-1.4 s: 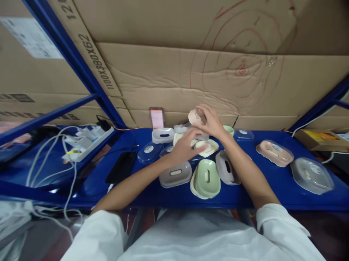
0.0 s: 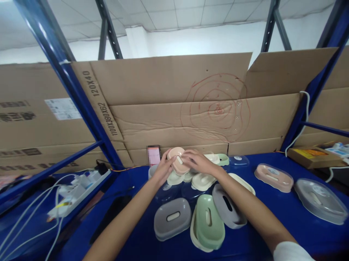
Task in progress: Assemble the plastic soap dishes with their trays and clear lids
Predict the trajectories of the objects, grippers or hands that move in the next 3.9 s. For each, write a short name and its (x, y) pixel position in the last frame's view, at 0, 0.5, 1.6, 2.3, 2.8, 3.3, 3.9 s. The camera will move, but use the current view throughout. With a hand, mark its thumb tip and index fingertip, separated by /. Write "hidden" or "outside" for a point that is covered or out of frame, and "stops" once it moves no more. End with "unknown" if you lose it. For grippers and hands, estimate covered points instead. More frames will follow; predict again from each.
pink soap dish: (178, 159) (179, 160) (181, 156) (207, 155) stops
gray soap dish: (320, 202) (320, 202) (320, 202) hidden hidden (219, 180) (180, 172)
cream drain tray: hidden hidden (184, 166) (196, 172) (196, 172) (196, 172) hidden
clear lid with sticker: (321, 194) (321, 194) (321, 194) hidden hidden (222, 175) (185, 161)
left hand: (177, 156)/(173, 149) (174, 154)/(170, 150) (178, 159)/(175, 152) (188, 178)/(191, 172) (187, 182)/(193, 177) (189, 197)/(184, 165) (180, 178)/(172, 162)
right hand: (185, 163)/(180, 156) (179, 169)/(177, 158) (187, 156)/(182, 156) unknown

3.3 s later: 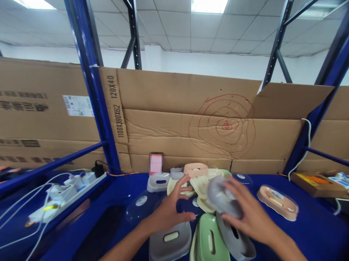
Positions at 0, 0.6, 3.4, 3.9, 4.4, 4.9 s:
pink soap dish: (278, 204) (278, 204) hidden (187, 184) (179, 178) (171, 172)
gray soap dish: (224, 198) (183, 184) (211, 175) stops
clear lid with sticker: (278, 196) (278, 196) hidden (188, 176) hidden hidden
clear lid with sticker: (226, 194) (188, 173) hidden hidden hidden hidden
left hand: (194, 214)/(189, 177) (183, 191)/(176, 172) (190, 205)/(193, 191) (186, 194)/(177, 170) (178, 182)/(169, 168) (170, 175)/(160, 165)
right hand: (224, 220)/(219, 187) (193, 181)/(193, 163) unknown

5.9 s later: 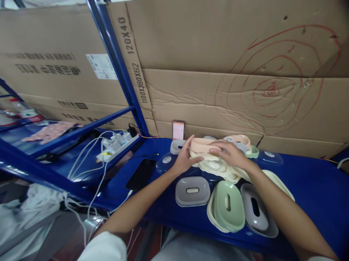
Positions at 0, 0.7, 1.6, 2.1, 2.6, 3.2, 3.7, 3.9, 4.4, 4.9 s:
pink soap dish: (205, 147) (211, 136) stops
gray soap dish: (193, 191) (193, 191) (193, 191) (193, 191) (193, 191) (186, 195) (191, 194) (197, 199) (293, 185) (294, 188)
green soap dish: (228, 205) (228, 205) (228, 205) (233, 195) (235, 195) (236, 196) (234, 195) (236, 198) stops
cream drain tray: hidden hidden hidden hidden hidden hidden (195, 208) (193, 204) (190, 198) (184, 188)
cream drain tray: (210, 161) (206, 151) (189, 189) (185, 176) (192, 145) (189, 146) stops
left hand: (202, 157)/(194, 135) (205, 161)/(202, 147) (185, 204)/(191, 194) (182, 192)/(185, 184) (199, 150)/(193, 145) (177, 214)/(180, 201) (188, 209)/(188, 205) (194, 221)/(194, 215) (181, 218)/(186, 211) (200, 218)/(210, 213)
right hand: (209, 151)/(204, 150) (248, 148)/(238, 136) (236, 225)/(217, 218) (236, 226)/(226, 217) (237, 223)/(226, 212) (247, 226)/(236, 221) (225, 226)/(217, 212) (213, 224)/(204, 208) (285, 195)/(296, 183) (268, 224)/(262, 201)

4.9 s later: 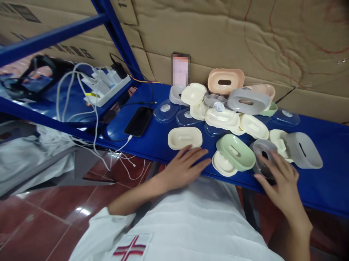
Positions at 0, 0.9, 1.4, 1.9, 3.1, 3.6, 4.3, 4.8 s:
gray soap dish: (264, 157) (264, 157) (264, 157) (264, 157) (264, 157) (268, 154) (269, 158) (220, 153)
green soap dish: (236, 152) (237, 154) (279, 152) (337, 149) stops
cream drain tray: (185, 138) (185, 138) (185, 138) (183, 138) (190, 150) (169, 138) stops
cream drain tray: (224, 164) (214, 158) (213, 160) (214, 159) hidden (228, 165) (216, 162) (209, 167)
left hand: (199, 164)/(209, 161) (201, 169)/(202, 166) (196, 165)/(200, 157) (173, 151)/(177, 143) (171, 159)/(174, 159) (213, 175)/(215, 167) (206, 172)/(208, 165) (202, 171)/(208, 160)
right hand: (258, 173)/(261, 156) (237, 170)/(234, 160) unknown

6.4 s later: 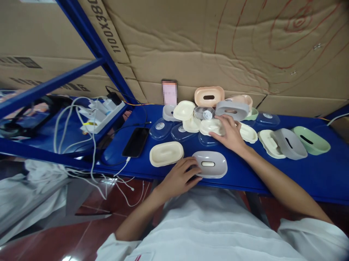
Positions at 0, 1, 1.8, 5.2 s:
gray soap dish: (290, 144) (290, 144) (290, 144) (241, 150)
gray soap dish: (209, 165) (209, 163) (210, 165) (309, 125)
cream drain tray: (166, 154) (166, 154) (166, 154) (199, 163)
clear lid with sticker: (208, 117) (209, 158) (210, 160) (311, 121)
left hand: (201, 178)/(201, 173) (199, 173)/(197, 152) (198, 174)/(200, 158) (192, 174)/(198, 163)
right hand: (211, 132)/(215, 117) (222, 172)/(214, 155) (216, 176)/(210, 159) (245, 170)/(242, 162)

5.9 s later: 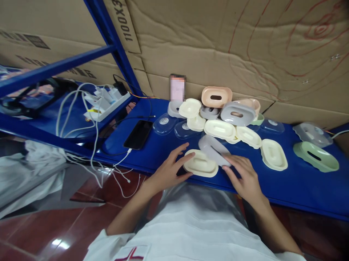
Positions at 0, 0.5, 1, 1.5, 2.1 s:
gray soap dish: (215, 150) (202, 159) stops
cream drain tray: (201, 163) (200, 170) hidden hidden hidden
clear lid with sticker: (164, 124) (164, 124) (165, 124) (158, 148) (206, 153)
left hand: (190, 172)/(195, 154) (191, 169)/(192, 164) (173, 139)/(173, 127) (164, 159)/(161, 153) (195, 163)/(199, 159)
right hand: (225, 169)/(222, 159) (212, 176)/(203, 168) (209, 177)/(202, 170) (211, 176)/(205, 169) (214, 172)/(226, 150)

